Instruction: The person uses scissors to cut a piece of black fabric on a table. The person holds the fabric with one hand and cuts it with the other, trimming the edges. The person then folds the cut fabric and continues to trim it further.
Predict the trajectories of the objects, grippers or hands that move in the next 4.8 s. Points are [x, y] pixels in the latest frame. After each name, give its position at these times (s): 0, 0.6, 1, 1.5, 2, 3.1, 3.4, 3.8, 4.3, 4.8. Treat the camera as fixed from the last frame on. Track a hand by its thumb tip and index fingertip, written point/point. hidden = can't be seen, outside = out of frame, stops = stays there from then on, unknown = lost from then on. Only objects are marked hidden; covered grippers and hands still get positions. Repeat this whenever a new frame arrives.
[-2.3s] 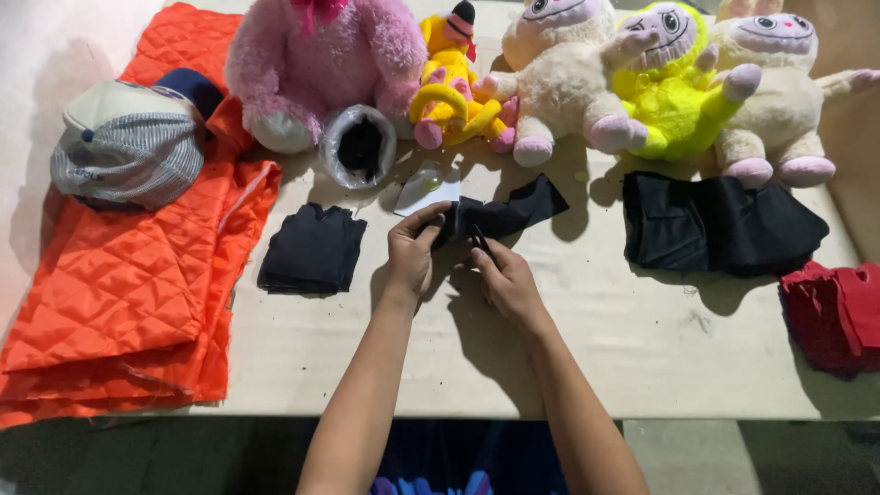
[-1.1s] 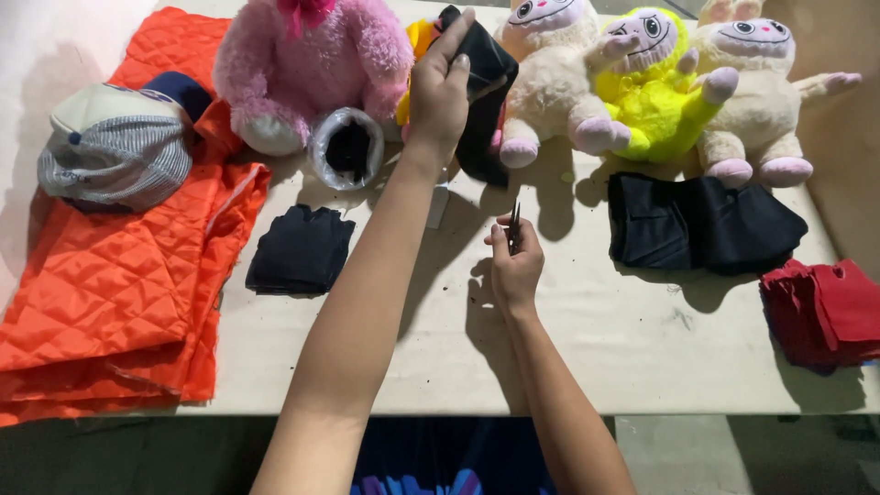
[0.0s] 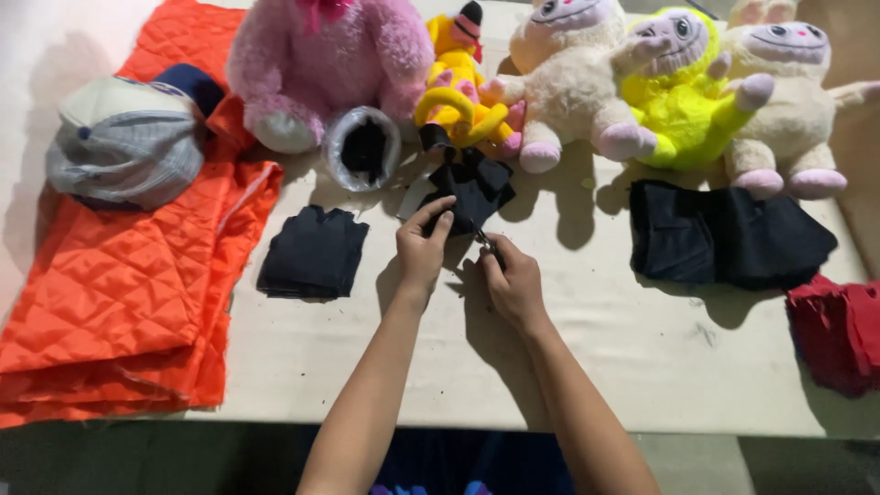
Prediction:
left hand: [448, 218]/[455, 200] [457, 218]/[451, 197] [459, 214]/[451, 194] [445, 217]/[442, 187] [465, 216]/[449, 189] [467, 233]/[422, 180] [471, 236]/[417, 189] [462, 221]/[438, 192] [482, 240]/[446, 183] [485, 246]/[452, 182]
right hand: [486, 253]/[473, 241] [487, 257]/[471, 247] [494, 241]/[471, 243] [489, 244]/[466, 251] [498, 242]/[472, 240] [494, 243]/[474, 239] [494, 242]/[474, 240] [494, 244]/[474, 248] [500, 244]/[483, 257] [495, 249]/[479, 253]

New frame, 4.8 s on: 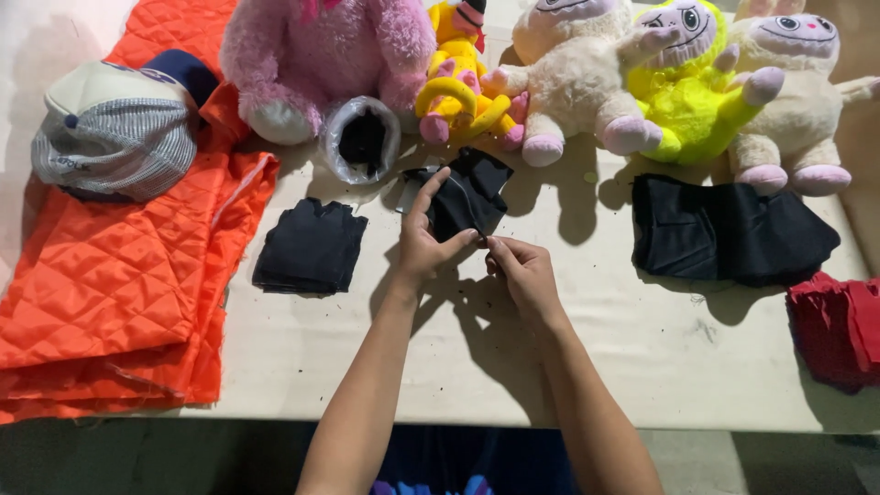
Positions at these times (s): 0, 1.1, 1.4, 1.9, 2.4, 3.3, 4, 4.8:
small black scissors: [484, 242] [485, 241] [485, 240] [487, 242] [493, 242] stops
black fabric piece: [466, 197] [468, 195] [468, 193] [470, 198] [473, 201] [475, 204] stops
left hand: [483, 239]/[450, 172] [487, 245]/[454, 172] [484, 245]/[450, 170] [488, 248]/[453, 175] [494, 254]/[460, 176] [503, 257]/[469, 176] [501, 265]/[477, 179] [488, 271]/[474, 185]
right hand: [493, 242]/[477, 246] [490, 239]/[474, 247] [491, 236]/[477, 251] [496, 238]/[486, 267] [498, 235]/[486, 263] [502, 232]/[495, 263] stops

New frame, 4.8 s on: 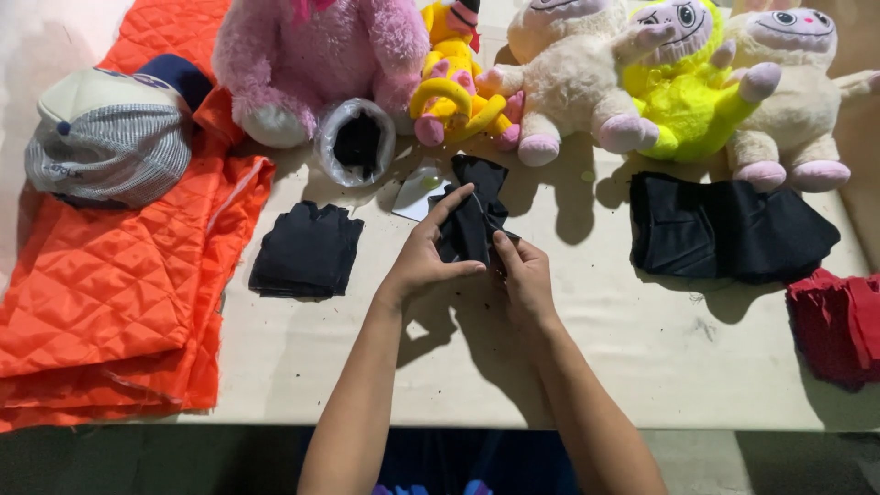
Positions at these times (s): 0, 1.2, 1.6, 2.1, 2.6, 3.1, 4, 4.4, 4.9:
small black scissors: [495, 243] [497, 238] [498, 237] [498, 235] [481, 238] [499, 225] [486, 212] [486, 211] [470, 216]
black fabric piece: [472, 213] [473, 216] [476, 217] [476, 216] [461, 203] [464, 214] [457, 214] [459, 209] [456, 197]
left hand: [487, 275]/[471, 189] [490, 285]/[482, 196] [493, 289]/[487, 199] [493, 290]/[489, 200] [458, 228]/[443, 185] [460, 224]/[450, 181] [442, 207]/[456, 189] [439, 208]/[453, 186] [448, 213]/[439, 176]
right hand: [499, 232]/[495, 262] [501, 231]/[494, 253] [505, 232]/[496, 250] [505, 229]/[493, 248] [479, 243]/[474, 246] [491, 212]/[484, 210] [481, 218]/[469, 201] [481, 219]/[470, 205] [473, 228]/[463, 216]

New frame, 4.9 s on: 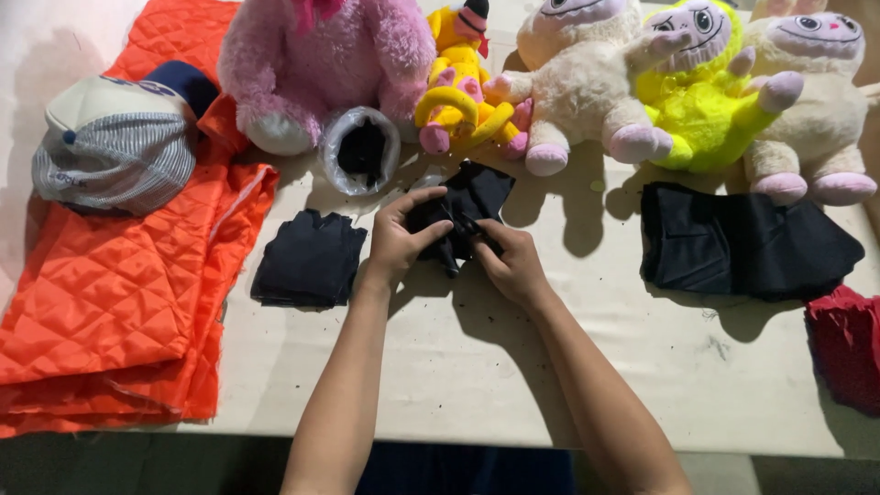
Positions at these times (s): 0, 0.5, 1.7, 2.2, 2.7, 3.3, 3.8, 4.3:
left hand: [454, 229]/[445, 191] [462, 238]/[456, 197] [471, 247]/[465, 199] [475, 253]/[472, 202] [479, 257]/[473, 200] [481, 262]/[476, 200] [484, 267]/[478, 202] [485, 271]/[479, 202]
right hand: [479, 244]/[469, 232] [475, 245]/[467, 238] [486, 225]/[476, 251] stops

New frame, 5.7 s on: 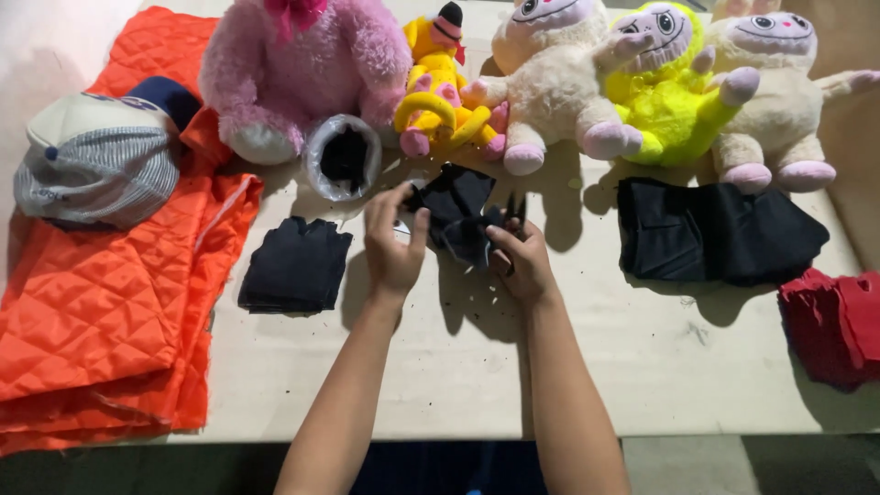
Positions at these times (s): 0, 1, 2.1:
small black fabric cutout: [470, 239] [461, 242] [487, 301]
left hand: [425, 209]/[412, 182] [429, 216]/[451, 223] [500, 293]/[492, 302]
right hand: [487, 225]/[499, 229] [492, 225]/[499, 226] [516, 211]/[486, 214]

